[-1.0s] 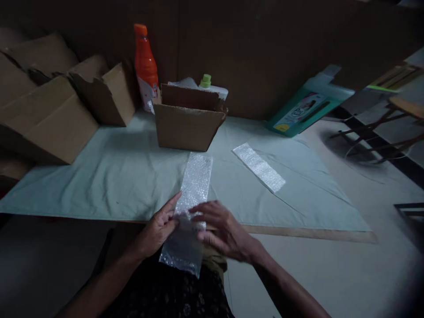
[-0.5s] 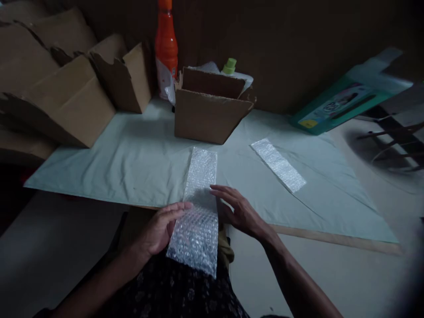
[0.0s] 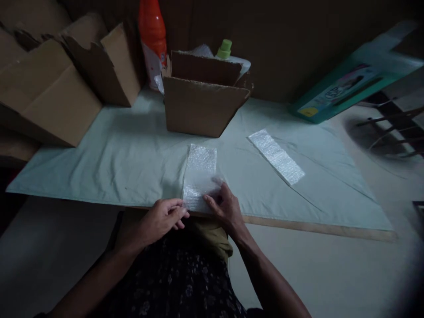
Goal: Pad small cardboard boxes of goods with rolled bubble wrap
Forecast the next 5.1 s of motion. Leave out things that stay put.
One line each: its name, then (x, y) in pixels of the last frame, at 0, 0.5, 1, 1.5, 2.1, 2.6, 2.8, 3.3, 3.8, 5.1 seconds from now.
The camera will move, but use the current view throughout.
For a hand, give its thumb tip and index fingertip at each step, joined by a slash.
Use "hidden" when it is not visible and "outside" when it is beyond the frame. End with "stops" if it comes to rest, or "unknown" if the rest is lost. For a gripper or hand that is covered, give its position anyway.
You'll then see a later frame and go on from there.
long bubble wrap strip: (200, 179) (202, 179) (201, 177) (200, 178) (196, 178) (192, 181) (193, 190) (190, 196) (200, 186) (215, 113)
left hand: (188, 206)/(189, 212) (187, 202)/(184, 214) (191, 213)/(189, 202) (192, 195)/(195, 189) (189, 188)/(192, 180) (188, 190)/(186, 179) (194, 192)/(195, 185) (190, 192)/(187, 186) (192, 172)/(189, 168) (158, 150)/(168, 131)
right hand: (206, 196)/(209, 181) (211, 195)/(217, 178) (207, 209)/(200, 205) (209, 203)/(205, 195) (209, 198)/(207, 186) (201, 190)/(197, 186) (200, 194)/(198, 199) (201, 198)/(202, 190) (209, 193)/(206, 182) unknown

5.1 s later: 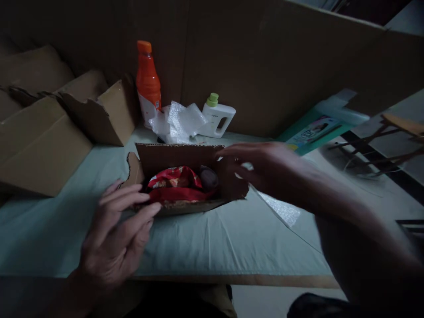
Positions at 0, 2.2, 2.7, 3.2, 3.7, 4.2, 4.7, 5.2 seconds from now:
long bubble wrap strip: (209, 178) (283, 212) hidden hidden hidden hidden hidden hidden
cardboard box with red packets: (185, 179) (263, 206) (392, 213) (392, 178) (400, 176) (344, 166) stops
left hand: (146, 219)/(159, 207) (211, 210)/(203, 192) (259, 205)/(251, 183) (252, 224)/(258, 213) (256, 226)/(259, 216) (260, 231)/(261, 216) (273, 281)/(268, 247) outside/(236, 298)

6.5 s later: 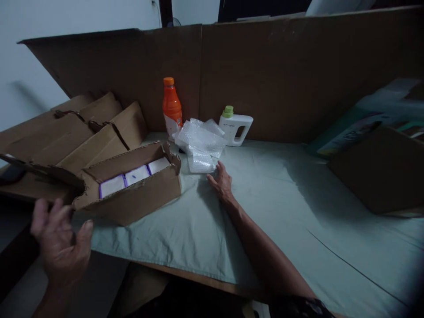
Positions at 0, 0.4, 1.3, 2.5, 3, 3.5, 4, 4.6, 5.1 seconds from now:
cardboard box with white and purple packs: (126, 185) (125, 186) hidden (122, 186) (128, 183) (171, 186) (224, 184) (219, 176) (217, 177)
short bubble wrap strip: (201, 162) (229, 176) (304, 215) stops
bubble wrap sheet: (201, 138) (203, 144) (210, 160) (217, 158) (211, 142) stops
left hand: (99, 221)/(66, 206) (109, 225)/(82, 203) unknown

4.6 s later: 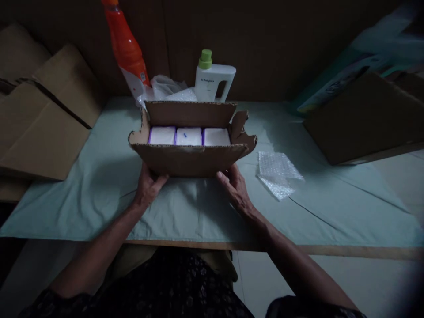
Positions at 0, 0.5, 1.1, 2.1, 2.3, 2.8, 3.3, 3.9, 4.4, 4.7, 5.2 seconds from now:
left hand: (169, 174)/(158, 153) (168, 178)/(158, 156) (171, 210)/(171, 188) (134, 215)/(137, 195) (108, 193)/(104, 178) (83, 216)/(70, 203) (90, 217)/(83, 205) (96, 247)/(104, 234) (105, 233)/(113, 227) (105, 233)/(116, 221) (103, 237)/(112, 230)
right hand: (218, 172)/(217, 161) (218, 172)/(217, 159) (200, 209)/(197, 191) (237, 221)/(228, 205) (230, 208)/(227, 188) (228, 214)/(226, 191) (230, 219)/(228, 198) (230, 222)/(227, 197) (230, 221)/(227, 197) (229, 221)/(227, 196) (233, 227)/(229, 202)

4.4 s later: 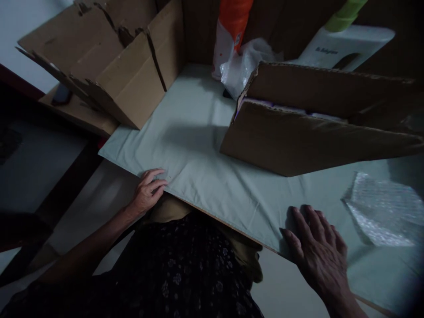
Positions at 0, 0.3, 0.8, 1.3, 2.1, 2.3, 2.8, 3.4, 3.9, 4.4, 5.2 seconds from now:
cardboard box with white and purple packs: (311, 124) (311, 124) (311, 124) (312, 126) (297, 121) stops
short bubble wrap strip: (384, 210) (384, 210) (384, 210) (384, 210) (387, 213) (380, 226) (336, 206) (247, 196) (247, 196) (239, 197) (248, 184)
left hand: (162, 184)/(169, 183) (162, 184)/(171, 179) (161, 187)/(167, 184) (234, 155)/(229, 126) (221, 162)/(214, 139) (220, 178)/(218, 160) (274, 217)/(268, 210) (234, 144)/(223, 120) (218, 153)/(212, 133) (209, 171)/(209, 175) (215, 154)/(212, 139)
right hand: (288, 231)/(295, 205) (287, 230)/(295, 204) (289, 239)/(295, 212) (311, 179)/(323, 156) (421, 227)/outside outside (405, 228)/(392, 221) (331, 185)/(354, 164) (310, 170)/(317, 153) (283, 191)/(279, 193) (302, 178)/(312, 163)

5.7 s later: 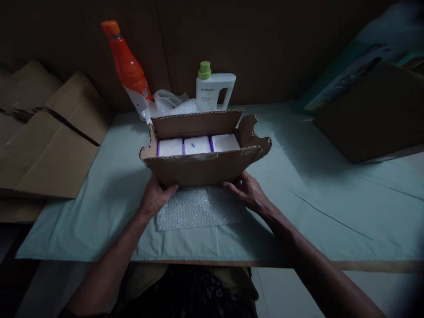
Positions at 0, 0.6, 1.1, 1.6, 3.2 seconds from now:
short bubble wrap strip: (200, 208) (200, 208) (197, 211) (201, 215) (200, 145)
left hand: (175, 183)/(167, 169) (174, 229)/(182, 212) (159, 216)/(161, 217) (170, 221)/(172, 208) unknown
right hand: (224, 183)/(225, 172) (223, 220)/(215, 209) (227, 199)/(228, 201) (235, 222)/(230, 202) (236, 132)/(229, 139)

